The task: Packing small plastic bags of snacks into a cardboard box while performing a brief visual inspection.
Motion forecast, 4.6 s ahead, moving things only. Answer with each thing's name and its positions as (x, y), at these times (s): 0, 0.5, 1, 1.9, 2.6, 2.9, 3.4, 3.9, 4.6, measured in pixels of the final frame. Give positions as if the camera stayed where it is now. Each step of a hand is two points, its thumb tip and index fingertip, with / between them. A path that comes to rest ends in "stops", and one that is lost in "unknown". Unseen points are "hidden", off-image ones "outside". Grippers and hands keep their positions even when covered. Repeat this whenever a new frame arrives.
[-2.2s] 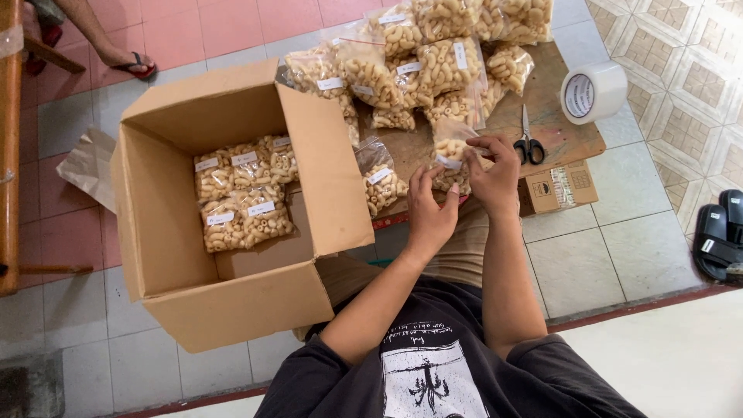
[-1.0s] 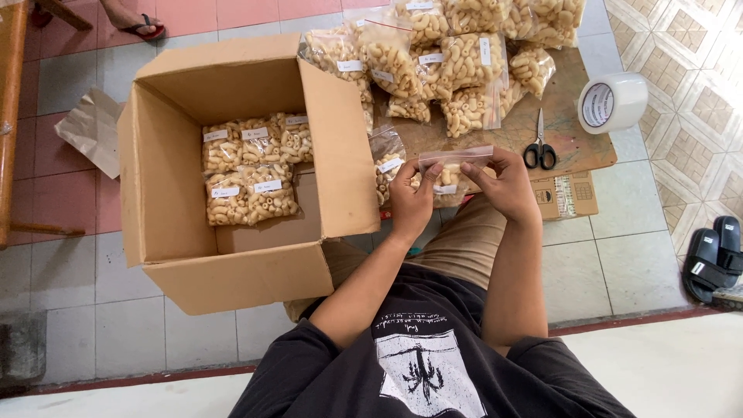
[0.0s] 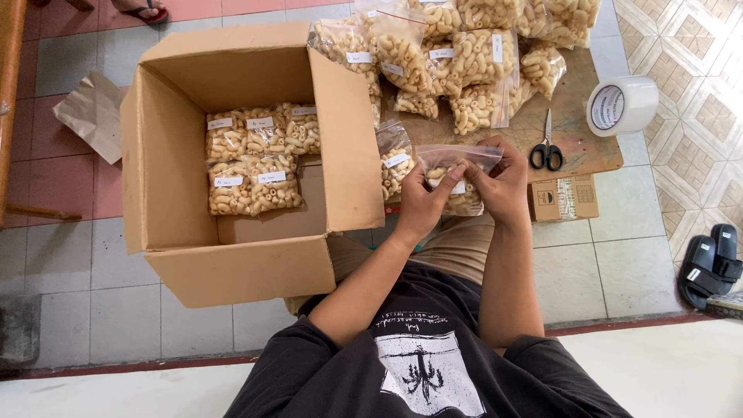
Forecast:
small clear bag of macaroni snacks: (456, 181) (468, 179) (471, 176) (468, 182) (459, 193) (455, 196) (457, 188) (458, 176) (452, 172)
left hand: (460, 166)/(459, 166) (468, 173)/(465, 167) (456, 166)/(462, 167) (449, 165)/(452, 179) (448, 168)/(426, 149) (430, 161)/(429, 158) (421, 160)/(423, 171) (469, 184)/(443, 159) (453, 169)/(431, 141)
right hand: (461, 161)/(473, 159) (491, 144)/(490, 148) (493, 147)/(519, 127) (488, 181)/(483, 177) (462, 163)/(453, 160) (452, 176)/(449, 159) (448, 192)/(461, 161) (464, 163)/(484, 135) (485, 148)/(484, 133)

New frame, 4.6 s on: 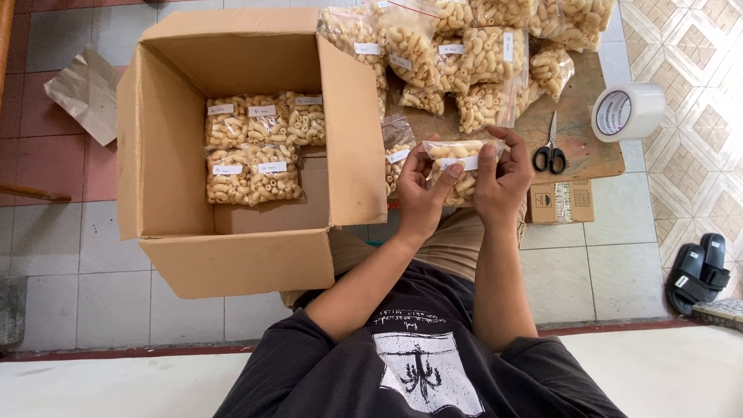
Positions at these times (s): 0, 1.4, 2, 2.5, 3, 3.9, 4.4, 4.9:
small clear bag of macaroni snacks: (460, 171) (461, 176) (458, 175) (462, 175) (456, 180) (266, 133) (306, 165) (298, 163)
left hand: (461, 168)/(439, 138) (463, 172)/(446, 172) (455, 165)/(441, 166) (465, 172)/(440, 147) (449, 182)/(438, 162) (224, 142)/(190, 100) (236, 205)/(270, 161) (234, 194)/(268, 160)
right hand: (494, 148)/(493, 132) (506, 142)/(486, 150) (493, 141)/(483, 139) (487, 144)/(481, 150) (492, 148)/(483, 148) (261, 144)/(252, 95) (302, 169)/(309, 139) (301, 158)/(287, 130)

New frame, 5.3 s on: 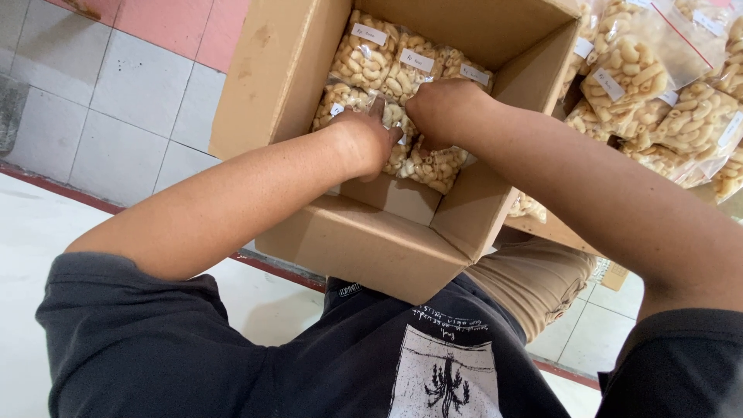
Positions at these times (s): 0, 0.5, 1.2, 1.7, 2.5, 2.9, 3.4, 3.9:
small clear bag of macaroni snacks: (669, 186) (669, 186) (669, 186) (669, 186) (641, 187) (660, 226) (681, 259) (667, 262)
left hand: (360, 168)/(398, 131) (374, 167)/(394, 122) (436, 137)/(446, 75) (722, 323)/(735, 228) (621, 245)/(627, 217) (635, 258)/(641, 220) (677, 251)/(677, 257) (673, 254)/(664, 254)
right hand: (425, 157)/(429, 122) (431, 170)/(442, 128) (445, 124)/(465, 99) (693, 240)/(709, 227) (636, 197)/(644, 205) (666, 230)/(651, 235) (725, 260)/(710, 242) (695, 259)/(676, 262)

